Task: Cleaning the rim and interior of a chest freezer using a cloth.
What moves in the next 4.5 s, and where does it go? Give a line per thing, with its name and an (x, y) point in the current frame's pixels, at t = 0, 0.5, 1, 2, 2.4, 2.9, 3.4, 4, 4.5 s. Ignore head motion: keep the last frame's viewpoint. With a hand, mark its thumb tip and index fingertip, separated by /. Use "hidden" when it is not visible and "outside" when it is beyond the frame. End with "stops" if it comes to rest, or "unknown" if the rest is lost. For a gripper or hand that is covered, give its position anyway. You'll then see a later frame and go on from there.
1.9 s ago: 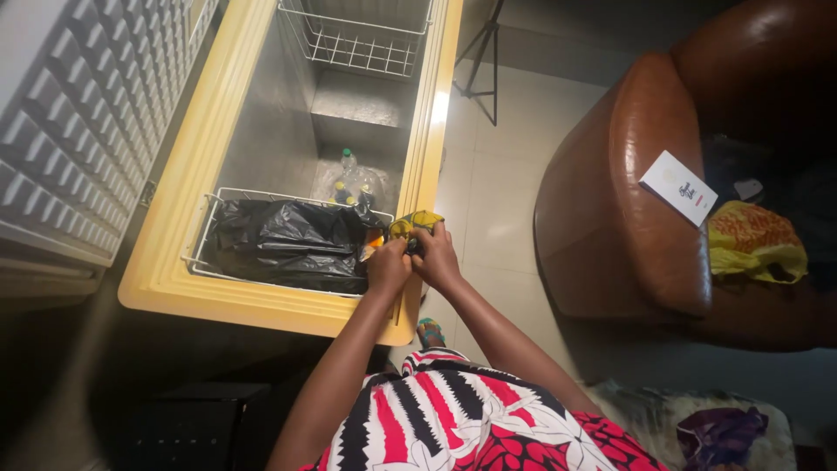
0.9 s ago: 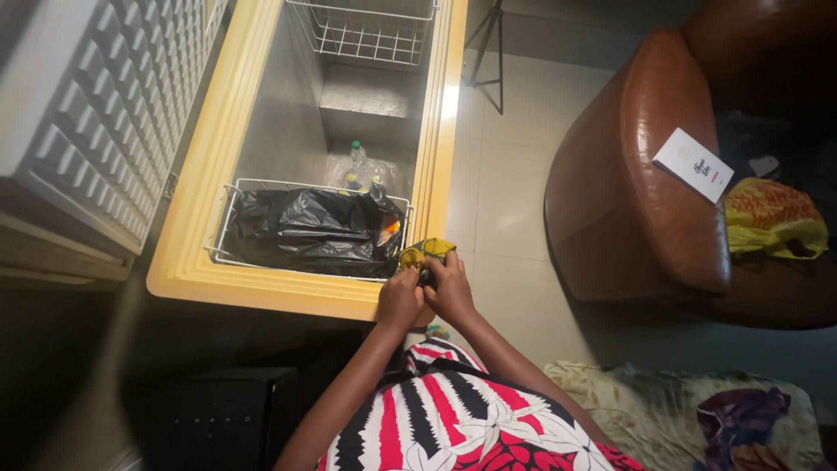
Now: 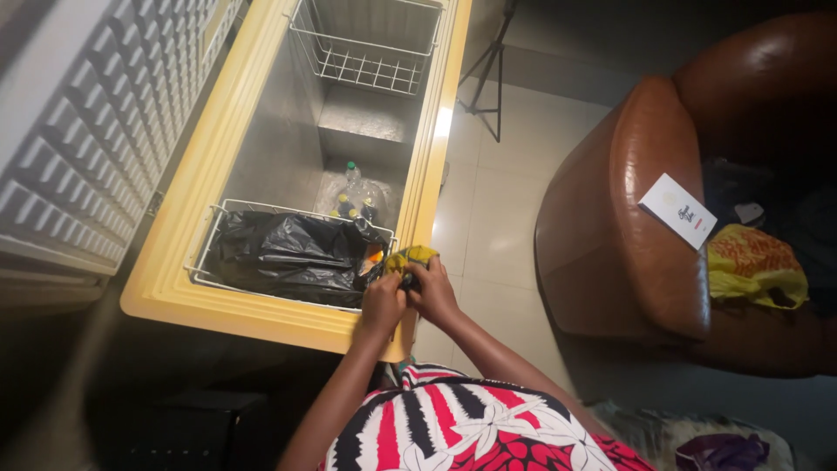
yellow and black patterned cloth: (408, 262) (413, 230) (415, 222) (410, 281) (407, 295) (394, 297) (380, 280) (365, 323) (333, 347)
left hand: (398, 289)/(399, 279) (403, 255)/(403, 249) (406, 248)/(406, 243) (400, 315)/(399, 299) (400, 327)/(400, 327) (389, 332)/(387, 325) (366, 312)/(371, 298) (347, 363)/(351, 353) (308, 384)/(313, 372)
right hand: (411, 291)/(407, 266) (416, 259)/(412, 234) (419, 252)/(413, 227) (413, 312)/(407, 288) (411, 327)/(404, 303) (394, 333)/(392, 305) (373, 319)/(375, 290) (355, 357)/(356, 339) (321, 378)/(324, 360)

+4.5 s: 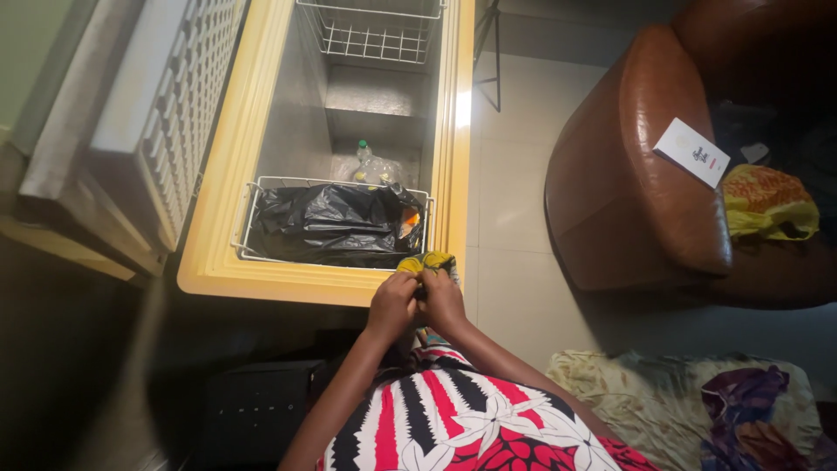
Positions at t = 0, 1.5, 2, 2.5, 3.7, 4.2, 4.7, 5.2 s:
yellow and black patterned cloth: (428, 264) (364, 272) (402, 267) (397, 266) (389, 264) (349, 262) (333, 261) (381, 262)
left hand: (412, 296)/(415, 285) (355, 297)/(359, 288) (402, 297)/(403, 286) (393, 293)/(397, 285) (389, 291)/(390, 286) (345, 286)/(347, 281) (331, 284)/(333, 281) (379, 287)/(383, 282)
right hand: (418, 294)/(419, 278) (366, 300)/(367, 289) (406, 300)/(409, 286) (399, 296)/(401, 286) (394, 295)/(395, 284) (355, 291)/(354, 278) (340, 291)/(340, 278) (388, 293)/(387, 279)

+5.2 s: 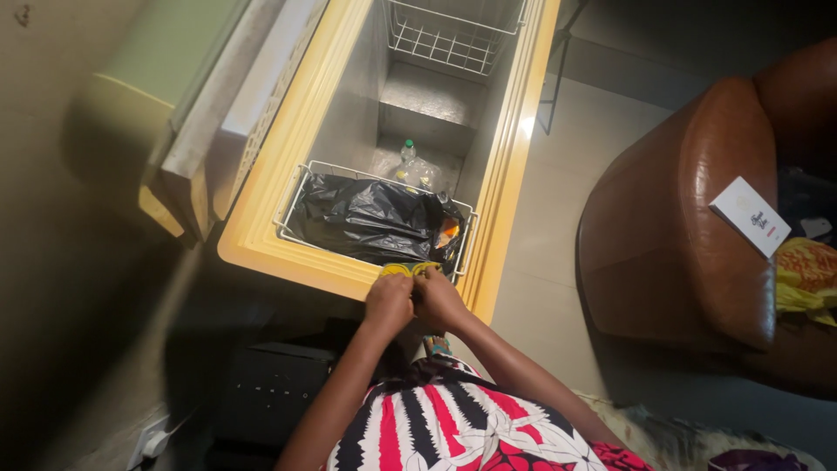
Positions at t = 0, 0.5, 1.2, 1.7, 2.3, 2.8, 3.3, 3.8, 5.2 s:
yellow and black patterned cloth: (409, 270) (425, 271) (372, 261) (377, 264) (424, 274) (421, 269) (376, 265) (326, 257) (385, 275)
left hand: (403, 294)/(408, 289) (421, 296)/(425, 293) (363, 280)/(367, 279) (373, 286)/(376, 283) (420, 299)/(423, 297) (412, 294)/(418, 288) (366, 287)/(369, 283) (313, 278)/(318, 275) (381, 299)/(386, 296)
right hand: (412, 302)/(412, 287) (428, 301)/(432, 290) (371, 292)/(375, 280) (381, 293)/(384, 284) (428, 308)/(432, 295) (422, 302)/(425, 290) (376, 303)/(377, 285) (322, 290)/(326, 277) (390, 309)/(395, 295)

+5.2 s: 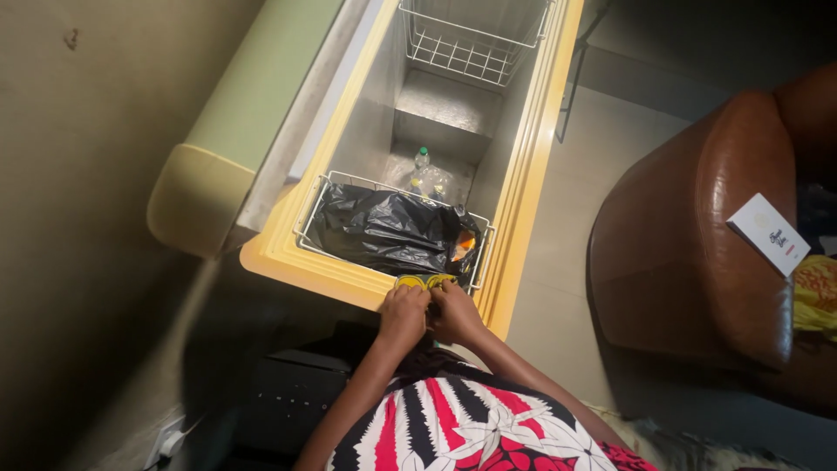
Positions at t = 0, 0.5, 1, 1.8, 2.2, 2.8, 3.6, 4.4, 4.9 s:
yellow and black patterned cloth: (425, 281) (396, 272) (353, 260) (362, 265) (341, 263) (304, 253) (311, 256) (319, 254) (306, 250)
left hand: (420, 305)/(426, 302) (392, 293)/(396, 292) (346, 280)/(353, 276) (360, 288)/(365, 285) (339, 285)/(344, 281) (291, 272)/(297, 267) (301, 279)/(307, 274) (295, 278)/(300, 264) (273, 266)/(279, 254)
right hand: (429, 315)/(434, 302) (401, 304)/(403, 288) (354, 292)/(357, 278) (369, 299)/(372, 284) (348, 295)/(351, 280) (305, 292)/(300, 264) (317, 298)/(310, 271) (309, 294)/(305, 268) (287, 288)/(279, 263)

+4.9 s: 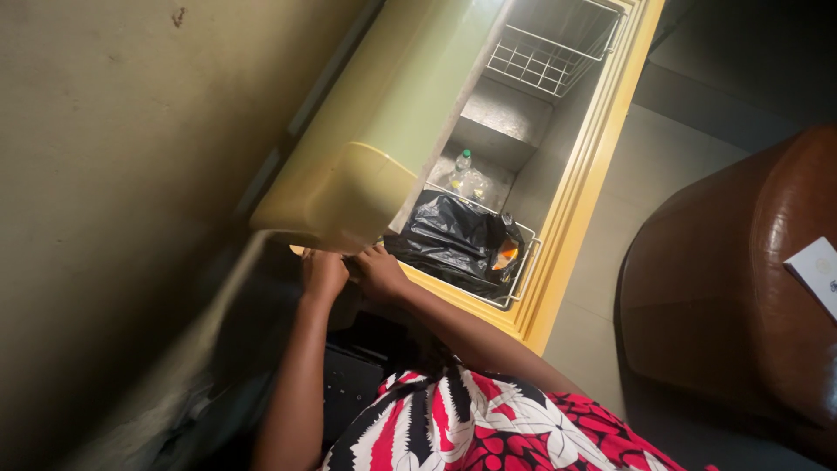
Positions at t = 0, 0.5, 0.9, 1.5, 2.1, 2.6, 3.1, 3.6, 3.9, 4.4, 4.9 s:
yellow and black patterned cloth: (371, 245) (366, 241) (395, 252) (393, 256) (365, 247) (439, 273) (483, 288) (489, 296) (470, 296) (496, 305) (536, 309)
left hand: (340, 257)/(345, 246) (341, 258)/(348, 245) (385, 274)/(388, 271) (384, 278)/(390, 273) (351, 270)/(355, 262) (429, 298)/(431, 288) (473, 311)/(480, 303) (475, 320)/(480, 317) (459, 323)/(462, 320) (485, 334)/(489, 333) (525, 339)/(531, 336)
right hand: (351, 279)/(345, 254) (355, 280)/(354, 252) (395, 293)/(394, 267) (396, 293)/(397, 278) (363, 285)/(365, 266) (441, 307)/(447, 288) (479, 319)/(491, 302) (481, 332)/(492, 323) (474, 337)/(475, 322) (500, 344)/(502, 333) (532, 347)/(539, 337)

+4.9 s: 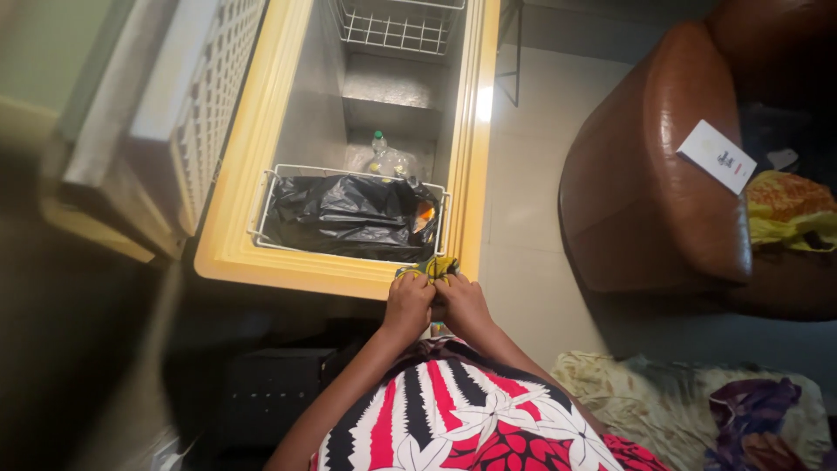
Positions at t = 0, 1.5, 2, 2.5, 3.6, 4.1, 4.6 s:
yellow and black patterned cloth: (430, 270) (488, 242) (503, 222) (506, 209) (490, 218) (490, 209) (492, 232)
left hand: (426, 301)/(430, 296) (504, 282)/(504, 269) (515, 255)/(515, 241) (517, 244)/(516, 229) (493, 253)/(498, 236) (494, 235)/(498, 227) (504, 267)/(505, 253)
right hand: (436, 306)/(439, 295) (517, 270)/(504, 257) (535, 251)/(521, 230) (529, 239)/(518, 219) (506, 250)/(501, 228) (504, 241)/(500, 219) (512, 265)/(505, 243)

